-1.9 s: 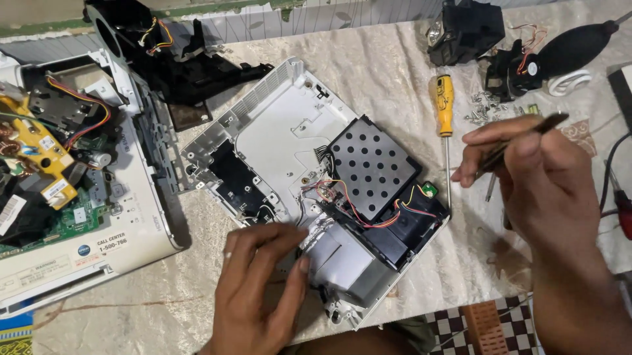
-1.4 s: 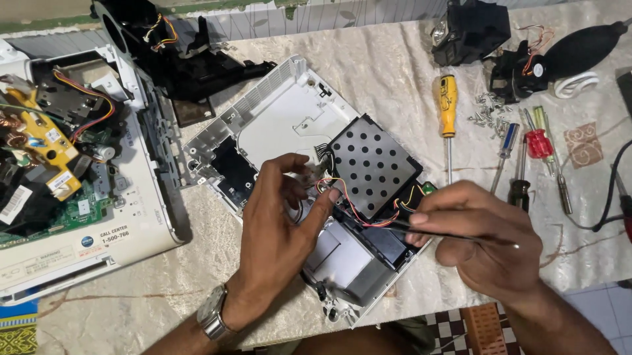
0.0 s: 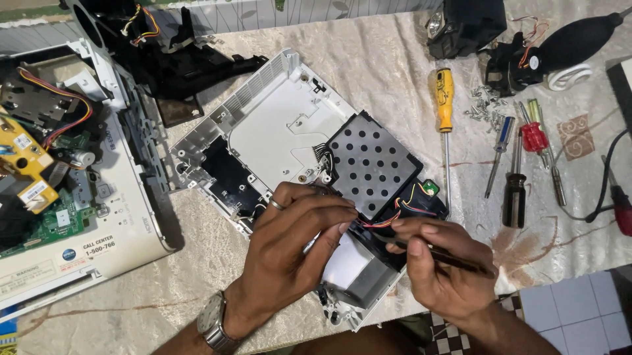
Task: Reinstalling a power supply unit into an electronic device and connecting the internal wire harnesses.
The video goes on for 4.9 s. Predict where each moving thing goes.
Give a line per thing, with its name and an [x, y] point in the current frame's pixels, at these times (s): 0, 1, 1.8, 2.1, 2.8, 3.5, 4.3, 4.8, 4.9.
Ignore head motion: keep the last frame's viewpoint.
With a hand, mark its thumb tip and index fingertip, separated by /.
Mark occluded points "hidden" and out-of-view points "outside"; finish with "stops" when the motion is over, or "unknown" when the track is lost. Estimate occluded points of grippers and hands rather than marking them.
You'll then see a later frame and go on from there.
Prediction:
metal tweezers: [434, 253] [408, 221] [424, 232] [416, 246] [410, 214] [438, 225] [420, 231] [419, 244] [427, 236]
red and orange wire harness: [367, 224] [363, 218] [367, 225] [366, 225] [363, 223] [360, 220] stops
left hand: [345, 225]/[352, 217] [346, 224]/[355, 217] [339, 220]/[349, 213] [342, 223]/[350, 216] [349, 222]/[355, 211] [327, 204]/[331, 200] [333, 200]/[338, 200] [331, 198]/[333, 196] [331, 199]/[333, 195]
right hand: [416, 242]/[424, 228] [385, 224]/[385, 210] [394, 227]/[386, 226] [390, 236]/[400, 223] [385, 216]/[393, 205] [405, 223]/[414, 211] [397, 233]/[379, 223] [414, 258]/[400, 184] [421, 253]/[433, 160]

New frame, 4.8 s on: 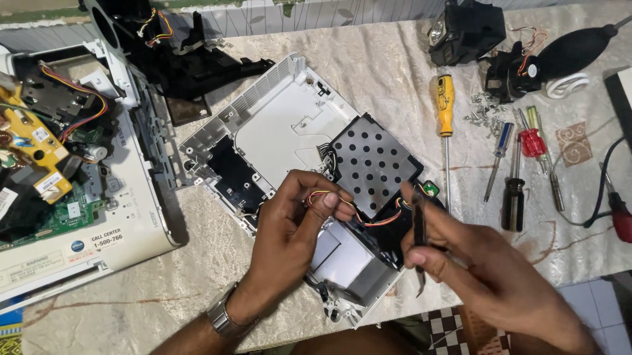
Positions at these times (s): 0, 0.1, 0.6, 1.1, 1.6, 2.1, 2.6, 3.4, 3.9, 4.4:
metal tweezers: [420, 242] [427, 233] [456, 237] [434, 221] [425, 227] [421, 230] [423, 232] [431, 236] [424, 233] [413, 243]
left hand: [335, 194]/[337, 193] [335, 196]/[336, 192] [344, 215]/[342, 208] [326, 220]/[353, 212] [347, 223]/[357, 209] [348, 220]/[360, 209] [316, 223]/[346, 211] [297, 229]/[351, 212] [297, 232]/[353, 214] [314, 233]/[346, 208]
right hand: [415, 254]/[401, 183] [421, 249]/[434, 160] [444, 261]/[421, 231] [420, 234]/[414, 218] [383, 235]/[390, 222] [377, 233]/[390, 230] [384, 233]/[391, 230] [394, 235]/[401, 230] [395, 232]/[394, 227] [378, 231]/[373, 221]

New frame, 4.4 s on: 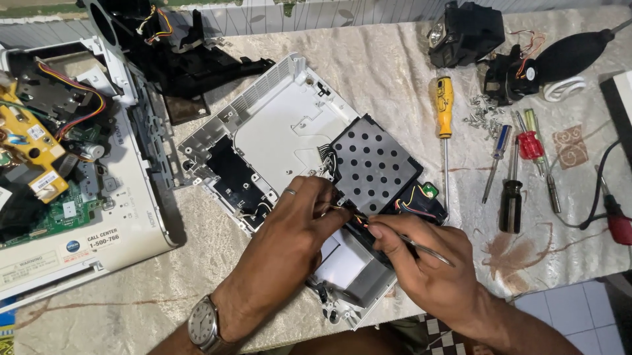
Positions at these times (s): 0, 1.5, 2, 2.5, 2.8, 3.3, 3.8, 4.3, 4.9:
metal tweezers: [415, 245] [422, 231] [417, 233] [428, 232] [436, 223] [414, 220] [409, 218] [450, 207] [424, 204]
left hand: [315, 234]/[347, 209] [311, 234]/[342, 208] [317, 226]/[350, 213] [318, 227]/[354, 213] [325, 223]/[354, 211] [335, 217]/[342, 219] [347, 219]/[341, 221] [300, 226]/[352, 212] [310, 232]/[351, 202]
right hand: [380, 232]/[374, 222] [388, 227]/[381, 221] [388, 231]/[382, 223] [397, 227]/[388, 223] [414, 229]/[398, 218] [391, 228]/[383, 228] [385, 225]/[379, 225] [431, 211]/[419, 214] [393, 215]/[397, 186]

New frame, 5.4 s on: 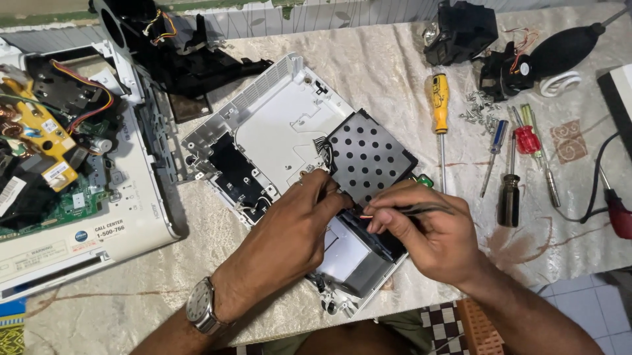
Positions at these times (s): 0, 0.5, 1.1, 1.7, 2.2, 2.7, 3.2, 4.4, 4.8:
metal tweezers: [410, 209] [398, 213] [398, 211] [407, 207] [403, 205] [371, 221] [363, 216] hidden hidden
left hand: [314, 220]/[343, 203] [316, 220]/[346, 205] [309, 228]/[346, 197] [305, 224]/[347, 206] [301, 222]/[351, 204] [304, 224]/[350, 203] [303, 221]/[350, 203] [308, 214]/[349, 195] [301, 229]/[341, 205]
right hand: [380, 215]/[373, 204] [373, 209]/[365, 201] [372, 212]/[362, 206] [376, 211]/[379, 203] [412, 221]/[392, 208] [382, 237]/[375, 217] [387, 237]/[371, 213] [400, 232]/[368, 208] [414, 235]/[363, 210]

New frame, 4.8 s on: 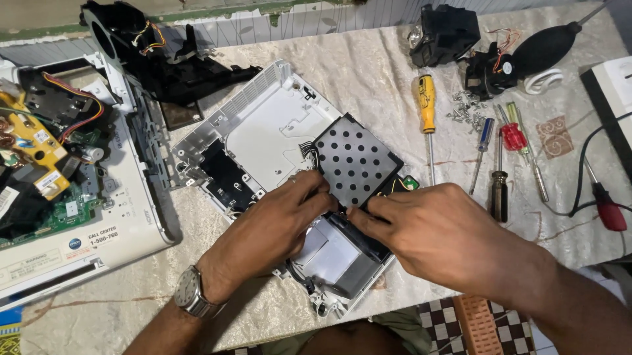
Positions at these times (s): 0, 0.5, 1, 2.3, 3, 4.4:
left hand: [293, 230]/[331, 205] [290, 224]/[332, 200] [289, 225]/[328, 198] [302, 204]/[313, 186] [304, 183]/[310, 170] [234, 148]/[229, 133]
right hand: [403, 234]/[353, 210] [392, 218]/[352, 210] [425, 180]/[405, 157] [399, 170]/[391, 152] [397, 179]/[391, 154] [417, 172]/[412, 128]

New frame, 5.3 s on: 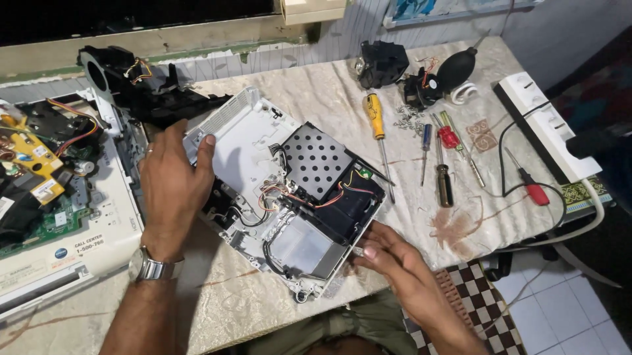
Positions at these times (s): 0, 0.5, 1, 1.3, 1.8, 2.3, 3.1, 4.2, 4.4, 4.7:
white projector chassis with power supply: [281, 195] [284, 190] [290, 190] [294, 191] [292, 189] [293, 188] [296, 162] [291, 161] stops
metal tweezers: hidden hidden [397, 176] [401, 152] [398, 140] stops
red and orange wire harness: [304, 202] [304, 202] [304, 202] [304, 202] [304, 202] [304, 202] [304, 202] [311, 167] [313, 163] [321, 158]
left hand: [207, 139]/[184, 122] [207, 144]/[185, 134] [201, 151]/[190, 145] [198, 154]/[192, 149] [199, 152]/[192, 145] [198, 151]/[191, 157] [201, 174]/[195, 182] [302, 192]/[312, 176] [287, 186]/[305, 174] [282, 194]/[288, 188]
right hand: [367, 249]/[355, 226] [399, 222]/[385, 203] [392, 183]/[391, 170] [411, 163]/[413, 163] [406, 155]/[414, 160] [392, 188]/[374, 184] [392, 136]/[382, 117] [313, 169]/[298, 151] [323, 165]/[308, 163] [338, 178]/[317, 169]

